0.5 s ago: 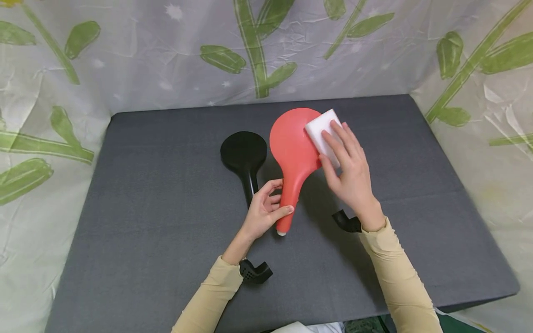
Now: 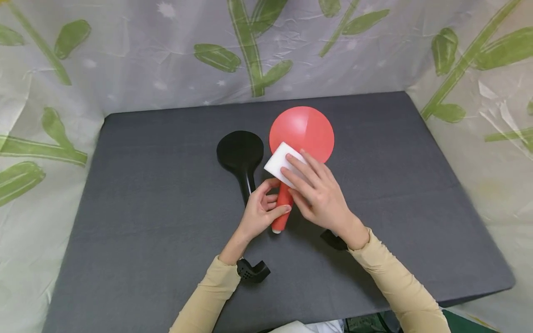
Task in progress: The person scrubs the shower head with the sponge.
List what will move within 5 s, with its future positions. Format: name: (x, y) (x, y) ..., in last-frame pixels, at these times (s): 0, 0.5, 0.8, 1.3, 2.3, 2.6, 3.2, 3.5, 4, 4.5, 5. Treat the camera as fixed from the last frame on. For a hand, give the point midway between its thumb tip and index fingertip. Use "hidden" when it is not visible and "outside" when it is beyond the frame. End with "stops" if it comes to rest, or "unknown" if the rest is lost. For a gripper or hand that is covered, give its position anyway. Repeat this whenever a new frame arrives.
red shower head: (297, 154) (307, 167) (293, 154) (296, 161) (311, 172) (308, 169) (305, 172) (308, 173) (310, 161) (304, 171) (297, 148)
white sponge: (287, 166) (341, 124) (303, 161) (334, 136) (350, 136) (352, 147) (348, 144) (359, 140) (298, 171) (350, 136) (295, 169)
left hand: (284, 195) (290, 203) (284, 192) (285, 194) (282, 203) (279, 199) (272, 191) (268, 190) (270, 189) (271, 190) (274, 186)
right hand: (286, 175) (330, 131) (298, 172) (326, 144) (351, 135) (353, 142) (346, 146) (354, 138) (296, 179) (338, 143) (293, 177)

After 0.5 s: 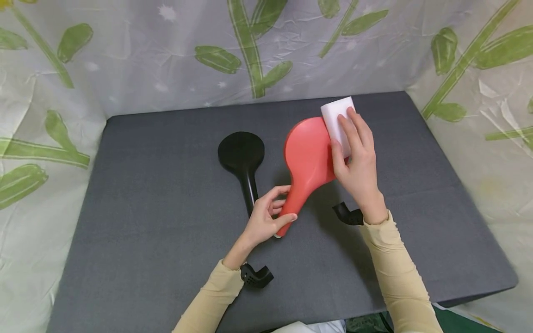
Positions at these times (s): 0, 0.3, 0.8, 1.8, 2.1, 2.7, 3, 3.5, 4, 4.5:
red shower head: (308, 167) (293, 154) (296, 161) (311, 172) (308, 169) (305, 172) (309, 173) (310, 161) (305, 171) (297, 148)
white sponge: (341, 124) (304, 161) (334, 135) (350, 136) (352, 146) (348, 143) (359, 140) (298, 170) (350, 136) (295, 169)
left hand: (291, 203) (285, 192) (285, 195) (283, 203) (280, 199) (273, 191) (269, 190) (270, 189) (272, 190) (274, 186)
right hand: (330, 131) (299, 172) (326, 144) (351, 134) (353, 142) (346, 145) (354, 138) (297, 179) (338, 143) (294, 177)

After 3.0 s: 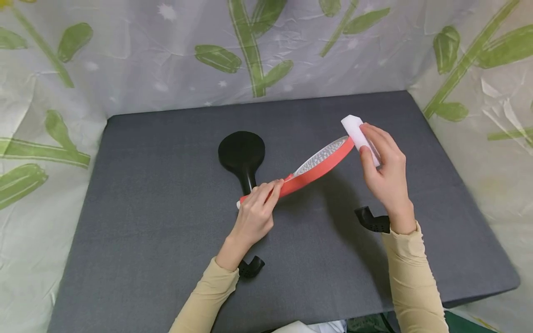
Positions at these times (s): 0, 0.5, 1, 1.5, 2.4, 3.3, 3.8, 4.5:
red shower head: (309, 173) (311, 161) (305, 171) (298, 148) (302, 164) (298, 179) (298, 177) (301, 183)
white sponge: (360, 140) (299, 171) (351, 136) (296, 169) (323, 159) (303, 156) (313, 156) (317, 149)
left hand: (270, 190) (271, 189) (273, 190) (275, 186) (285, 197) (287, 217) (288, 213) (293, 221)
right hand: (355, 138) (297, 180) (339, 143) (294, 178) (315, 171) (295, 169) (304, 163) (308, 156)

